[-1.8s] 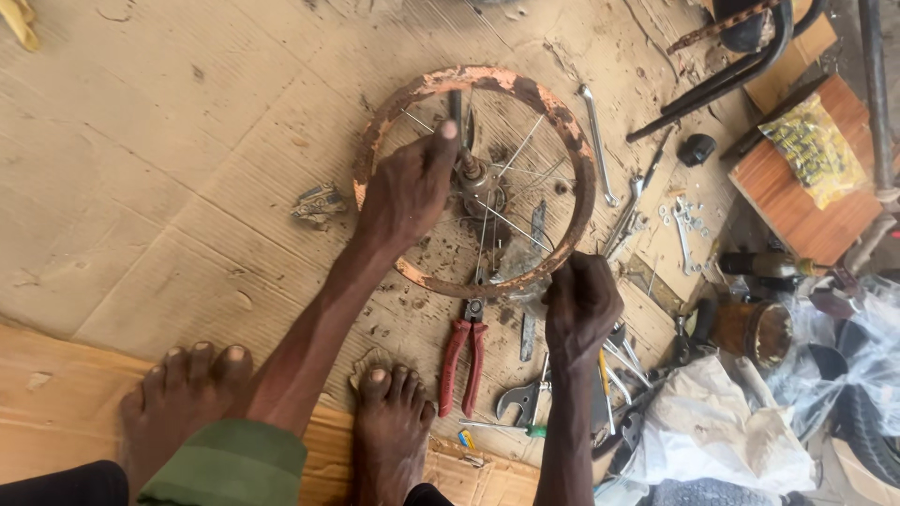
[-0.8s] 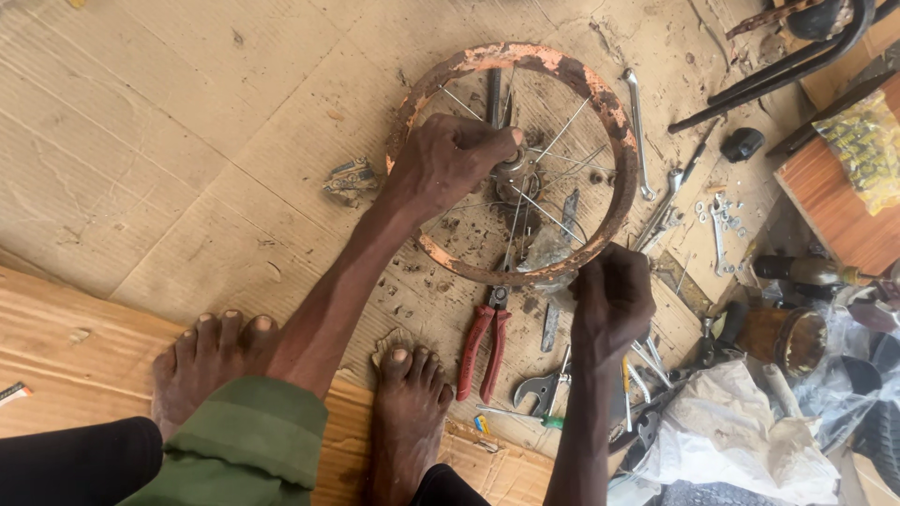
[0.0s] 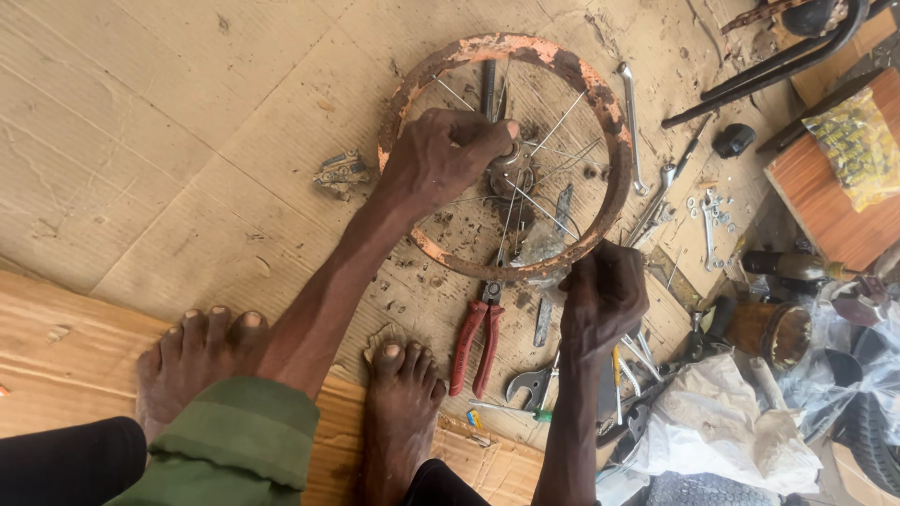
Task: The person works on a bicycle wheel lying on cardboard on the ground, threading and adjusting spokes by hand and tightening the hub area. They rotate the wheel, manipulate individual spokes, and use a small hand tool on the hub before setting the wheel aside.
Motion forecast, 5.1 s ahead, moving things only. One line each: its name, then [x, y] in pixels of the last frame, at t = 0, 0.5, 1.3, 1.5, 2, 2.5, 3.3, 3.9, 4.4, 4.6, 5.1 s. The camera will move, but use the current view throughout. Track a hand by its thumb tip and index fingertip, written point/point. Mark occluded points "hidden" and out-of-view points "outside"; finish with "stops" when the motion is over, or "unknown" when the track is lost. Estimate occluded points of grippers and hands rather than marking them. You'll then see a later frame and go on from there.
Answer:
small rusty orange spoked bicycle wheel: [505, 157] [556, 163] [568, 150] [559, 150] [552, 131] [558, 133] [558, 155] [593, 159] [588, 157] [587, 163] [584, 175]
left hand: [508, 129]/[497, 154] [609, 147]/[569, 155] [468, 149]/[484, 142] [455, 146]/[465, 138] [444, 137]/[458, 129] [448, 125]/[430, 114] [638, 148]/[654, 153] [676, 200]/[655, 211] [651, 205]/[676, 196] [661, 234]/[650, 228] [651, 248]/[665, 210]
right hand: [588, 249]/[584, 250] [593, 276]/[594, 271] [626, 246]/[616, 248] [611, 247]/[606, 249] [595, 234]/[602, 233] [602, 238]/[589, 241] [625, 281]/[618, 269] [690, 231]/[685, 234] [679, 239]/[674, 239] [681, 242]/[678, 246] [678, 251]/[673, 251]

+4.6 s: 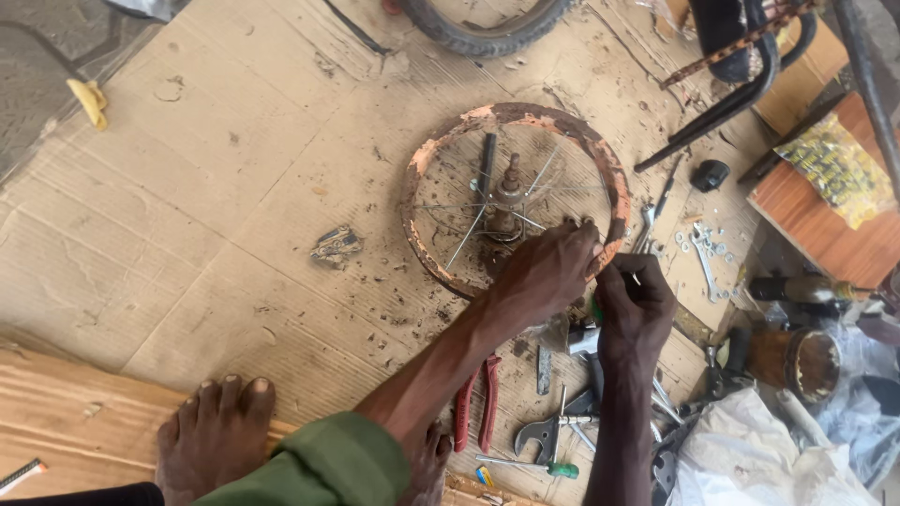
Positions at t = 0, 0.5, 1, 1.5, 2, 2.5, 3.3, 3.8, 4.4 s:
left hand: [593, 259]/[584, 255] [586, 273]/[595, 237] [589, 234]/[585, 250] [600, 246]/[608, 236] [575, 250]/[577, 255] [584, 246]/[587, 243] [581, 245]/[580, 262] [577, 242]/[586, 230] [589, 224]/[579, 230]

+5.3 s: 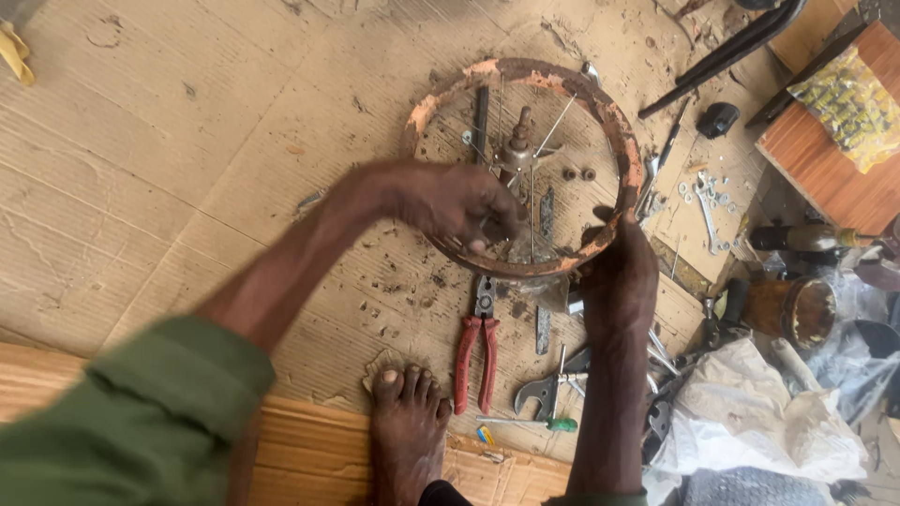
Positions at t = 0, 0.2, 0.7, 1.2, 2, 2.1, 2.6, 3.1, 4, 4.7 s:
small rusty orange spoked bicycle wheel: [523, 167] [514, 167] [510, 141] [506, 140] [505, 142] [503, 141] [500, 132] [505, 138] [511, 139] [515, 155]
left hand: [484, 257]/[520, 246] [488, 259]/[513, 251] [517, 221]/[510, 224] [519, 214]/[501, 221] [488, 219]/[487, 217] [484, 218]/[487, 212] [491, 216]/[479, 208] [505, 210]/[476, 218] [519, 203]/[513, 200] [526, 213]/[520, 207]
right hand: [633, 219]/[598, 213] [637, 190]/[601, 181] [626, 151]/[591, 152] [622, 142]/[595, 148] [621, 138]/[592, 151] [621, 138]/[592, 147] [614, 133]/[585, 140] [621, 147]/[591, 155] [562, 206]/[560, 206] [564, 222]/[566, 230]

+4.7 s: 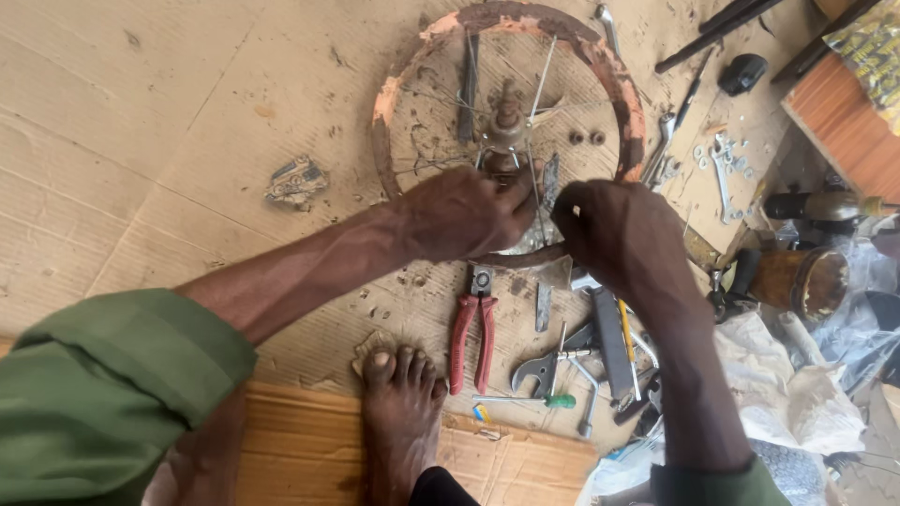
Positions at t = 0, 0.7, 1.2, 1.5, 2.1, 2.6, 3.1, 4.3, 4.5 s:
small rusty orange spoked bicycle wheel: [509, 135] [516, 130] [511, 133] [509, 133] [506, 131] [511, 135] [504, 145] [534, 179] [533, 182]
left hand: [521, 202]/[515, 194] [500, 172]/[549, 147] [555, 148]/[547, 135] [548, 158]/[544, 150] [559, 166]/[568, 130] [554, 158]/[574, 141] [560, 146]/[548, 171] [525, 254]/[494, 191] [525, 249]/[505, 210]
right hand: [563, 213]/[565, 220] [584, 170]/[592, 188] [580, 182]/[595, 181] [578, 186]/[596, 187] [581, 186]/[596, 202] [594, 167]/[606, 174] [639, 153]/[621, 171] [607, 278]/[590, 290] [608, 281]/[592, 295]

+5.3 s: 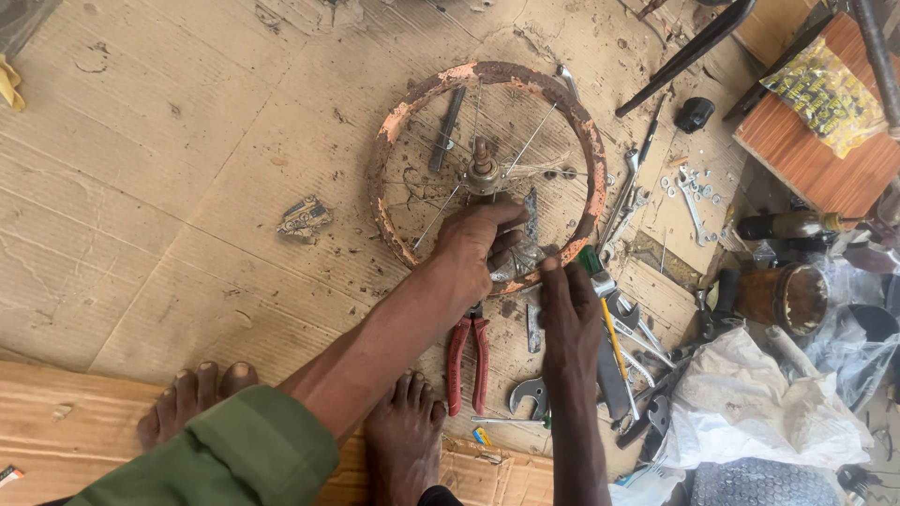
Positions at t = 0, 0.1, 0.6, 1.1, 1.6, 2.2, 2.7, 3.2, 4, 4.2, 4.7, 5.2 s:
small rusty orange spoked bicycle wheel: [488, 177] [491, 176] [490, 168] [495, 164] [490, 152] [474, 132] [467, 125] stops
left hand: [522, 208]/[517, 206] [521, 203]/[519, 204] [518, 194]/[514, 193] [548, 234]/[555, 207] [557, 217]/[553, 215] [547, 194]/[536, 180] [531, 177]/[527, 150] [539, 188]/[529, 165] [519, 183]/[515, 157] [519, 188]/[516, 158] [517, 193]/[513, 147] [520, 199]/[516, 149]
right hand: [553, 259]/[545, 267] [575, 249]/[589, 251] [531, 182]/[535, 189] [560, 225]/[559, 225] [600, 229]/[599, 213] [567, 203]/[572, 190] [557, 198]/[565, 192] [546, 210]/[554, 205] [548, 204]/[554, 199] [548, 203]/[555, 199] [540, 210]/[548, 202] [539, 213]/[544, 205]

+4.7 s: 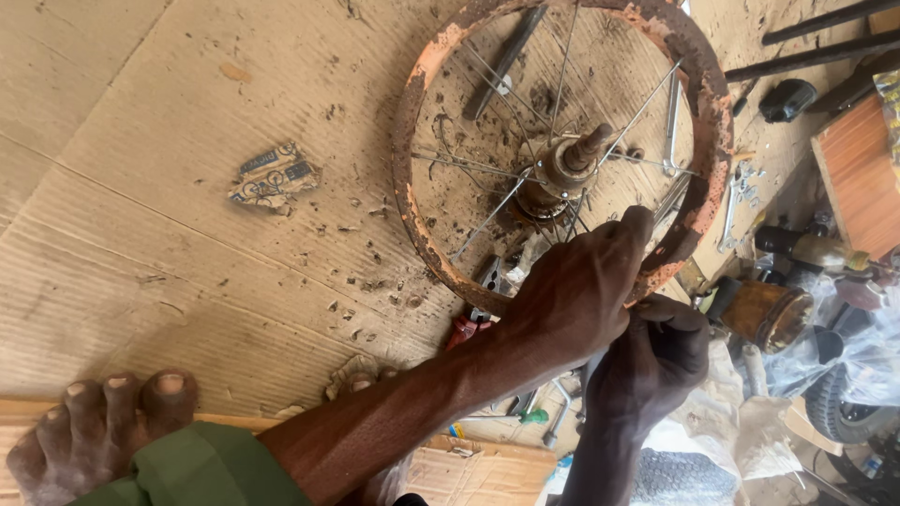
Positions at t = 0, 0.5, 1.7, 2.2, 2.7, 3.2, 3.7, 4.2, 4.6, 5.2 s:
small rusty orange spoked bicycle wheel: [561, 152] [558, 151] [574, 195] [628, 272] [631, 288] [705, 356] [691, 351] [653, 309] [645, 303] [623, 293]
left hand: [614, 288]/[634, 228] [615, 295]/[634, 230] [646, 317]/[661, 286] [691, 362]/[691, 328] [694, 368]/[693, 342] [769, 403]/[767, 360] [757, 390]/[770, 361] [729, 368]/[738, 337] [732, 371]/[737, 335] [698, 383]/[714, 346]
right hand: [631, 307]/[652, 313] [626, 308]/[644, 315] [662, 342]/[690, 355] [709, 405]/[728, 414] [703, 406]/[716, 414] [788, 454]/[808, 459] [784, 431]/[804, 436] [758, 403]/[773, 408] [742, 394]/[761, 398] [704, 387]/[712, 375]

